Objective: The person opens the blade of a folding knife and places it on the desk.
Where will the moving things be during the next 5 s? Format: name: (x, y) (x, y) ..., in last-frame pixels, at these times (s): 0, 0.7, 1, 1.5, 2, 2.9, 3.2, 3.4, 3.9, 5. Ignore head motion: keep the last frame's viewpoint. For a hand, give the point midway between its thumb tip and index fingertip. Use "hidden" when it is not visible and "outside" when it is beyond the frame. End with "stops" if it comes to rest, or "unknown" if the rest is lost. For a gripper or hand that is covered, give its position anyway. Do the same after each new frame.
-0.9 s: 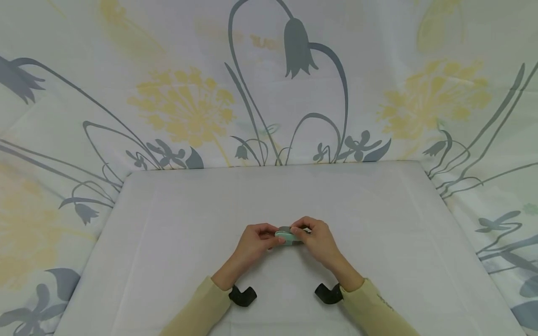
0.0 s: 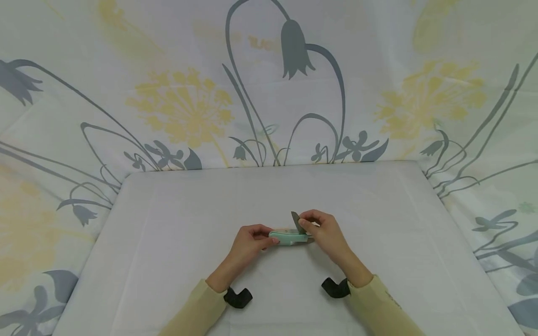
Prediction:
mint green folding knife: (293, 238) (297, 244) (298, 246) (294, 246) (291, 241) (286, 233) (286, 231) (284, 229) (284, 222) (283, 224)
left hand: (279, 236) (282, 241) (283, 241) (276, 242) (272, 237) (265, 229) (265, 227) (265, 226) (261, 220) (259, 220)
right hand: (300, 219) (296, 223) (296, 223) (304, 220) (312, 221) (315, 228) (316, 229) (315, 227) (315, 220) (313, 221)

